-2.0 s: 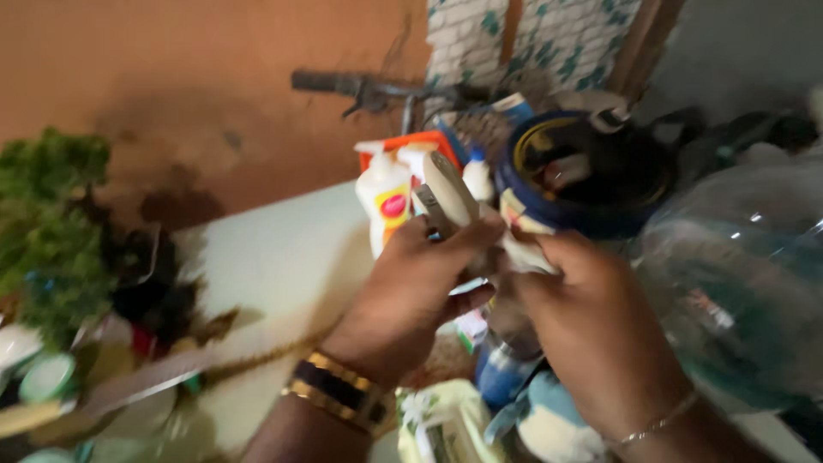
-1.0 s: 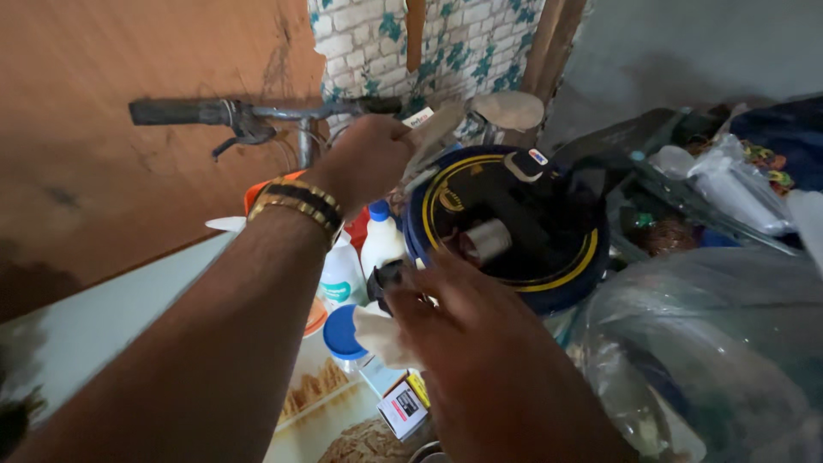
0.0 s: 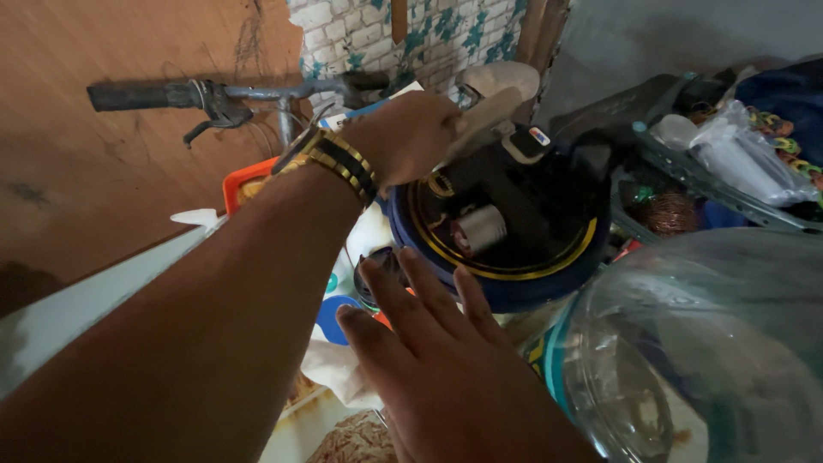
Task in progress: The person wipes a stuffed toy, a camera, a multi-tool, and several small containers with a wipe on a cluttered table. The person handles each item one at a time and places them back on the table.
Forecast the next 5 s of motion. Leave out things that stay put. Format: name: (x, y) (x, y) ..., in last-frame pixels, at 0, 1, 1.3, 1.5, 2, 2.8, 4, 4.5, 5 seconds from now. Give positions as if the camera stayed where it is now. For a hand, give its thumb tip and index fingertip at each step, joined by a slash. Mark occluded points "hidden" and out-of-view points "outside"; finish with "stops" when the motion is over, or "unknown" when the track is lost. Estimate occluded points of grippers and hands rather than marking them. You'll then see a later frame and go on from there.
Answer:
beige folding multi-tool: (481, 118) (454, 123) stops
white wet wipe: (337, 370) (309, 389) outside outside outside outside outside outside outside
left hand: (460, 116)/(453, 134) (230, 236)/(183, 175) (103, 417)/(8, 347) outside outside outside outside outside outside
right hand: (367, 385)/(363, 305) (350, 367)/(285, 281) outside/(62, 406) outside outside outside outside outside outside

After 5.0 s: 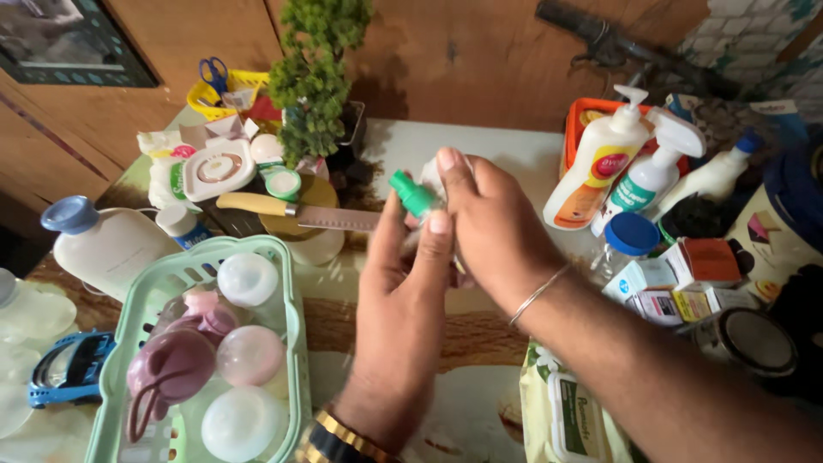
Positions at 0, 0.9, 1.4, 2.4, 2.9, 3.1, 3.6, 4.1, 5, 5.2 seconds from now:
white wet wipe: (435, 183) (393, 247) (471, 221) (509, 256) (505, 264) (470, 229) (519, 338) (532, 326) (512, 233) (508, 232)
small yellow bottle with green cap: (419, 202) (398, 211) (491, 286) (506, 237) (513, 264) (457, 239) (522, 261) (539, 262) (549, 308) (548, 314)
left hand: (435, 218)/(429, 187) (390, 226)/(430, 216) (468, 253)/(496, 264) (481, 240)/(486, 213) (489, 268)/(484, 244) (452, 252)/(462, 236) (491, 264)/(494, 249) (511, 272)/(502, 244) (532, 288)/(523, 277) (527, 285)/(542, 289)
right hand: (448, 161)/(430, 199) (419, 301)/(412, 225) (496, 244)/(474, 223) (528, 240)/(507, 241) (530, 231)/(497, 249) (483, 278)/(461, 240) (527, 264)/(493, 280) (526, 272)/(508, 270) (541, 230)/(518, 250) (543, 233)/(513, 242)

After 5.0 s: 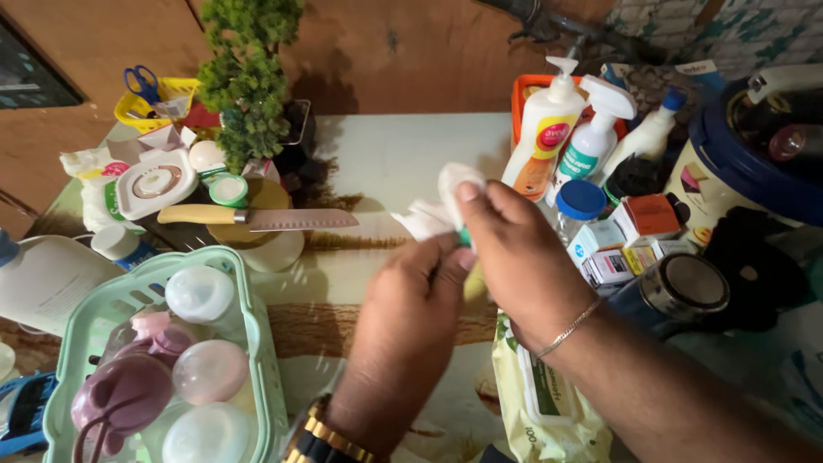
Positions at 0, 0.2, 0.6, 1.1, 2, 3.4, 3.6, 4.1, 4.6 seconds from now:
white wet wipe: (444, 203) (437, 202) (457, 206) (452, 203) (465, 185) (449, 224) (463, 243) (464, 261) (433, 280)
small yellow bottle with green cap: (471, 268) (472, 275) (447, 290) (451, 284) (451, 260) (405, 206) (423, 214) (417, 225) (394, 233)
left hand: (463, 252)/(457, 244) (459, 251)/(478, 253) (441, 248)/(475, 275) (437, 245)/(469, 264) (414, 250)/(436, 249) (414, 204)/(416, 186) (424, 238)/(422, 205) (424, 234)/(434, 211) (403, 241)/(419, 240)
right hand: (469, 196)/(453, 219) (469, 198)/(444, 211) (470, 213)/(457, 227) (472, 214)/(456, 212) (467, 205)/(445, 189) (485, 214)/(456, 219) (483, 222)/(465, 219) (455, 225)/(428, 240) (444, 265)/(433, 240)

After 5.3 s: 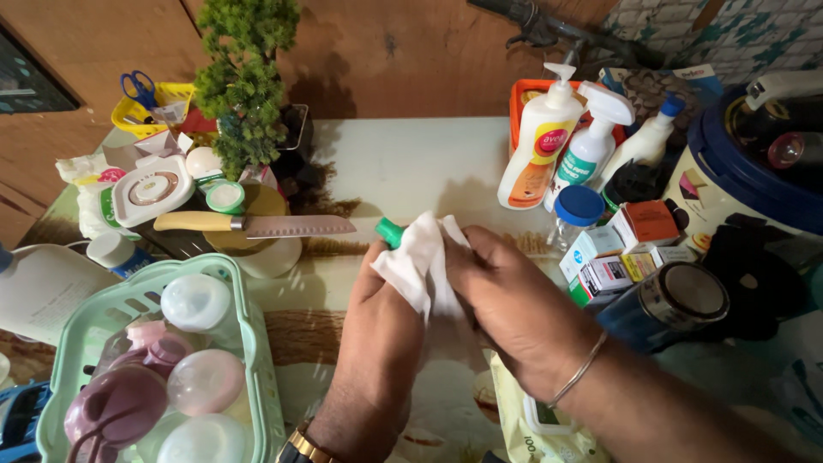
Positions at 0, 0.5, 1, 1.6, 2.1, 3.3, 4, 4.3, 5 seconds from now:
white wet wipe: (424, 270) (462, 264) (463, 268) (445, 271) (422, 281) (462, 256) (461, 298) (496, 317) hidden
small yellow bottle with green cap: (393, 235) (426, 230) (429, 236) (409, 227) (395, 212) (398, 229) (427, 239) (473, 244) (545, 249)
left hand: (416, 254)/(433, 244) (439, 262)/(455, 248) (431, 238)/(451, 235) (426, 257)/(442, 258) (423, 254)/(425, 232) (342, 207)/(383, 190) (441, 240)/(433, 223) (488, 248)/(478, 233) (559, 252)/(549, 237)
right hand: (444, 248)/(421, 253) (458, 235)/(430, 244) (454, 240)/(429, 244) (466, 231)/(437, 244) (455, 241)/(416, 260) (485, 232)/(462, 227) (485, 295)/(463, 264) (523, 325)/(505, 290) (552, 308)/(567, 251)

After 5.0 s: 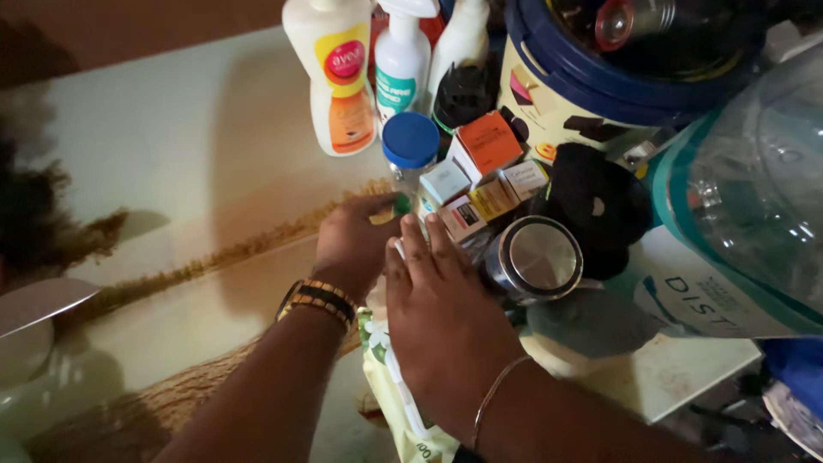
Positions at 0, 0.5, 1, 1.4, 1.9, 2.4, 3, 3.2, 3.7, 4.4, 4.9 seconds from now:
white wet wipe: hidden hidden (293, 351) (191, 422) outside outside outside outside (126, 456) (172, 424) (160, 403)
kitchen knife with wooden handle: (32, 306) (32, 306) (32, 306) outside outside outside outside stops
round jar with mustard lid: (19, 350) (19, 350) (19, 350) (19, 350) (19, 350) (19, 350) (19, 350) (19, 350) (19, 350) outside (53, 321)
left hand: (408, 218)/(395, 198) (377, 235)/(373, 193) (87, 299)/(109, 291) outside/(10, 338) outside outside outside outside (62, 443)/(63, 424) (35, 288)/outside (66, 296)/outside
right hand: (400, 320)/(399, 240) (381, 323)/(375, 238) (334, 361)/(303, 310) (247, 427)/(193, 370) outside/(69, 419) outside/(78, 460) outside outside (200, 439)/(94, 403) (233, 421)/(163, 376) (212, 408)/(163, 363)

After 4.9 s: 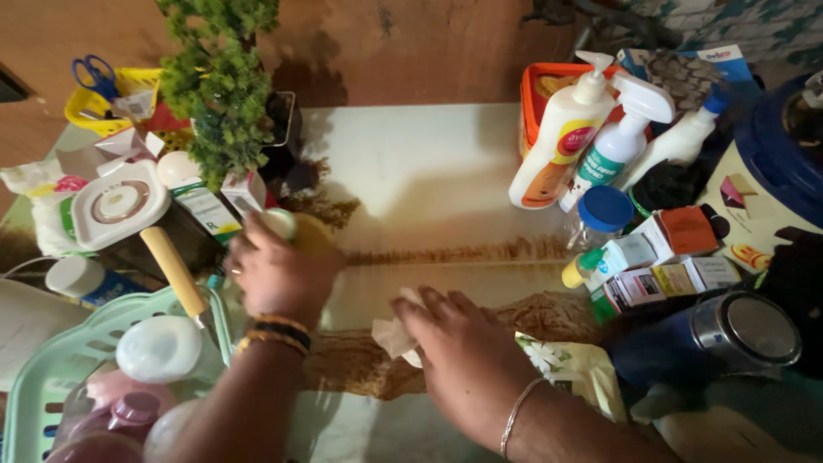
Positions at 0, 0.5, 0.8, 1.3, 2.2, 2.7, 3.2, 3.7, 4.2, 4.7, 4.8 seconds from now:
white wet wipe: (396, 336) (426, 312) (432, 266) (473, 268) (511, 261) (477, 305) (464, 324) (497, 286) (482, 306) (517, 280) (430, 330)
small green jar with white top: (276, 226) (338, 258) (424, 297) (488, 329) (464, 260) (456, 311) (448, 358) (449, 287) (432, 299) (370, 319) (358, 334)
round jar with mustard lid: (309, 255) (355, 295) (341, 403) stops
left hand: (323, 241)/(245, 216) (355, 275)/(315, 242) (451, 316)/(416, 272) (509, 350)/(474, 299) (469, 272)/(493, 264) (403, 272)/(474, 287) (378, 285)/(462, 306) (425, 286)/(451, 264) (384, 275)/(438, 283) (346, 284)/(391, 298) (349, 277)/(398, 288)
right hand: (431, 354)/(405, 307) (445, 328)/(437, 288) (469, 292)/(447, 234) (493, 284)/(474, 268) (503, 257)/(478, 240) (463, 299)/(441, 294) (456, 329)/(464, 330) (486, 296)/(477, 272) (491, 311)/(469, 282) (501, 270)/(479, 252) (443, 320)/(432, 287)

